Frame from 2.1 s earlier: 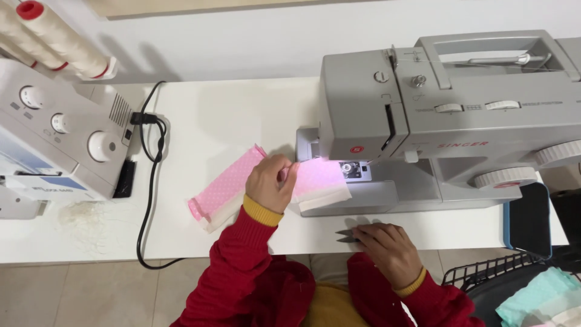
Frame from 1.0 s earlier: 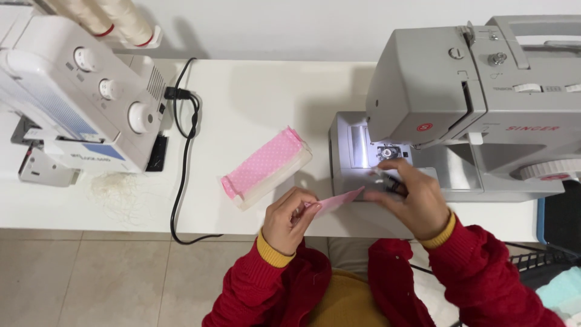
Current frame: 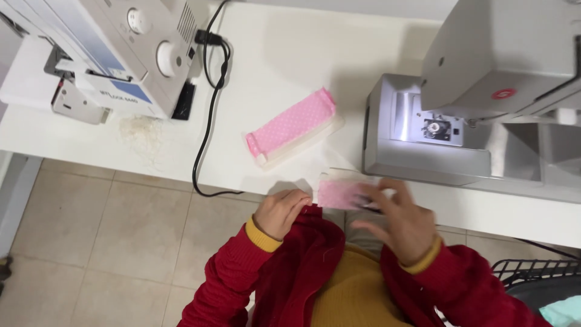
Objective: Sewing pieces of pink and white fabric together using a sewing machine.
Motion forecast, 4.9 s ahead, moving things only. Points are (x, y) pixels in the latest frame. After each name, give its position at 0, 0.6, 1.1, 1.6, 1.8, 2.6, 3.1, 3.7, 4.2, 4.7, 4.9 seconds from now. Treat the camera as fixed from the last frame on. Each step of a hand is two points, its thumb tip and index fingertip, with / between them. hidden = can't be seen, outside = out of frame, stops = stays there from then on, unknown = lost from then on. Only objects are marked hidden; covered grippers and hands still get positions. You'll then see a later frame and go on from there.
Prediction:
pink and white fabric piece: (343, 191) (343, 185) (343, 186) (342, 192) (349, 196) (540, 244) hidden hidden hidden hidden hidden
pink and white fabric piece: (293, 127) (293, 127) (293, 127) (293, 127) (293, 127) (293, 127) (309, 131) (321, 124) (393, 190) (397, 189) (409, 185)
black thread snips: (369, 203) (332, 201) (336, 201) (341, 219) (349, 225) hidden hidden (439, 210) (498, 197) stops
left hand: (305, 201)/(306, 198) (309, 212)/(311, 210) (293, 190)/(297, 176) (193, 152)/(194, 140) (159, 149)/(146, 129) (296, 154)/(296, 150) (304, 162)/(299, 150) (299, 133)/(298, 125) (384, 182)/(387, 173) (347, 173)/(345, 169) (342, 178)/(343, 166)
right hand: (353, 226)/(361, 189) (328, 209)/(344, 200) (330, 209)/(346, 199) (335, 225)/(342, 189) (358, 211)/(351, 192) (490, 241)/(490, 227) (482, 240)/(489, 229) (439, 215)/(447, 198) (390, 209)/(407, 175) (465, 182)/(470, 176) (478, 177)/(485, 171)

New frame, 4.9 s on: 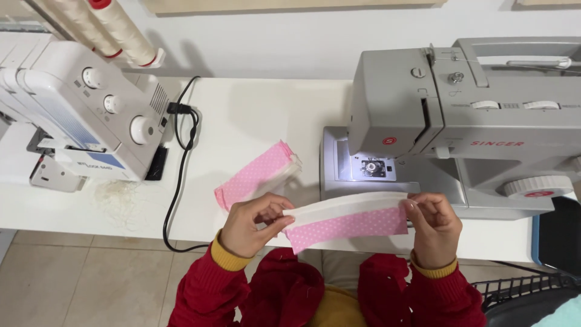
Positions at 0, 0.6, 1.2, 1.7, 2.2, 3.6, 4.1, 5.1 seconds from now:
pink and white fabric piece: (347, 220) (349, 232) (356, 245) (352, 239) (350, 241) (386, 227) (382, 229) (390, 239)
left hand: (290, 219)/(290, 208) (341, 230)/(344, 209) (345, 235)/(344, 226) (342, 227)/(341, 221) (344, 232)/(343, 220) (328, 143)/(326, 139) (314, 135)/(315, 138) (340, 168)/(335, 159)
right hand: (411, 206)/(416, 201) (362, 229)/(365, 210) (362, 228)/(357, 222) (349, 244)/(350, 219) (365, 235)/(372, 210) (402, 228)/(403, 214) (398, 226)/(399, 212) (409, 242)/(407, 232)

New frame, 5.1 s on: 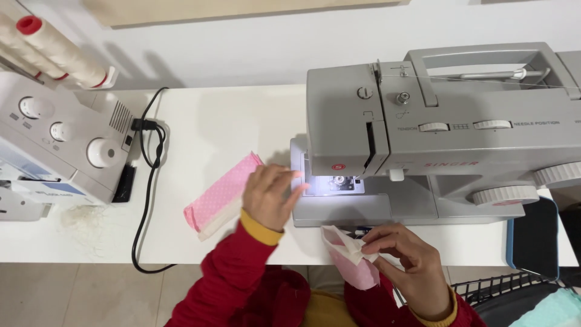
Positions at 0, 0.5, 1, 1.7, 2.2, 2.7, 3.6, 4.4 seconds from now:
pink and white fabric piece: (351, 257) (356, 257) (355, 257) (339, 250) (325, 206) (327, 205) (332, 234) (326, 243)
left hand: (301, 183)/(296, 174) (289, 169)/(297, 158) (288, 172)/(292, 160) (284, 184)/(280, 163) (304, 188)/(302, 179) (327, 206)/(324, 195) (326, 233)/(321, 225) (319, 228)/(315, 225)
right hand: (372, 258)/(368, 249) (377, 259)/(374, 250) (376, 260)/(372, 251) (359, 245)/(353, 235) (347, 199)/(357, 184) (346, 200)/(351, 186) (345, 228)/(342, 221) (340, 235)/(347, 212)

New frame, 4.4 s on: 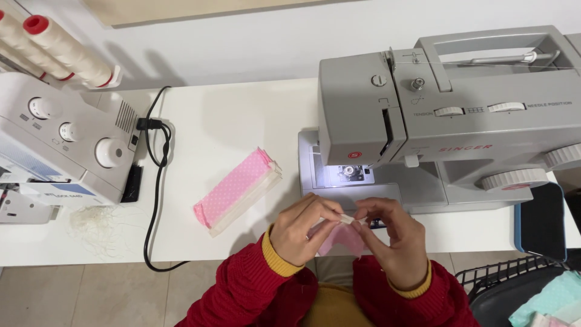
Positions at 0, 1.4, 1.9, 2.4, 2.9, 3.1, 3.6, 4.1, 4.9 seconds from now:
pink and white fabric piece: (343, 235) (339, 224) (333, 197) (341, 192) (342, 185) (341, 184) (339, 177) (337, 178) (333, 173)
left hand: (336, 220)/(333, 217) (340, 220)/(343, 208) (315, 180)/(313, 167) (331, 200)/(345, 182) (320, 187)/(340, 172) (317, 184)/(339, 172) (320, 179)/(355, 168) (327, 184)/(344, 172) (351, 187)/(348, 184)
right hand: (356, 228)/(362, 204) (356, 219)/(364, 215) (356, 185)/(367, 176) (360, 184)/(361, 174) (367, 179)/(367, 172) (371, 177)/(372, 173) (382, 153)/(382, 146) (387, 155)/(383, 141) (380, 200)/(362, 189)

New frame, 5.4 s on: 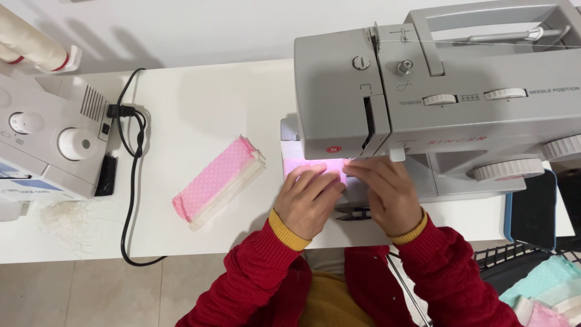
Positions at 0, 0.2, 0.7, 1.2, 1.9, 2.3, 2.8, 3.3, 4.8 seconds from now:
pink and white fabric piece: (318, 168) (317, 168) (324, 168) (321, 168) (321, 170) (323, 169) (322, 169) (322, 168) (292, 144)
left hand: (336, 195)/(339, 185) (334, 195)/(334, 185) (331, 195)/(340, 176) (328, 190)/(341, 173) (327, 195)/(340, 177) (328, 195)/(341, 179) (327, 193)/(328, 174) (322, 189)/(327, 167) (325, 192)/(326, 165)
right hand: (378, 185)/(354, 169) (364, 188)/(343, 173) (370, 191)/(353, 181) (419, 171)/(392, 157) (404, 161)/(389, 162) (399, 181)/(380, 178) (357, 189)/(343, 176) (359, 189)/(342, 177) (370, 189)/(350, 174)

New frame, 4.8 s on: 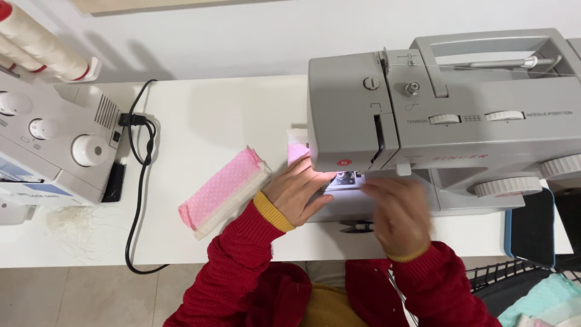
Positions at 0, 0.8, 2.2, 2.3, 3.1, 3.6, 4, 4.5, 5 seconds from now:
pink and white fabric piece: (300, 153) (299, 148) (315, 176) (317, 182) (333, 196) (296, 215) (293, 224) (293, 228) (276, 247)
black thread snips: (358, 226) (358, 226) (358, 226) (358, 226) (365, 231) (364, 234) (307, 215) (305, 208) (297, 234)
left hand: (331, 200)/(333, 173) (332, 189)/(333, 170) (338, 229)/(330, 192) (332, 223)/(333, 194) (315, 168)/(309, 166) (285, 198)/(274, 188) (279, 215)/(268, 208) (282, 221)/(270, 210) (270, 252)/(269, 239)
right hand: (376, 198)/(358, 183) (416, 186)/(396, 174) (433, 129)/(407, 108) (417, 135)/(398, 114) (382, 239)/(375, 227) (374, 241)/(376, 234) (316, 219)/(322, 205) (315, 212)/(332, 213) (291, 235)/(290, 228)

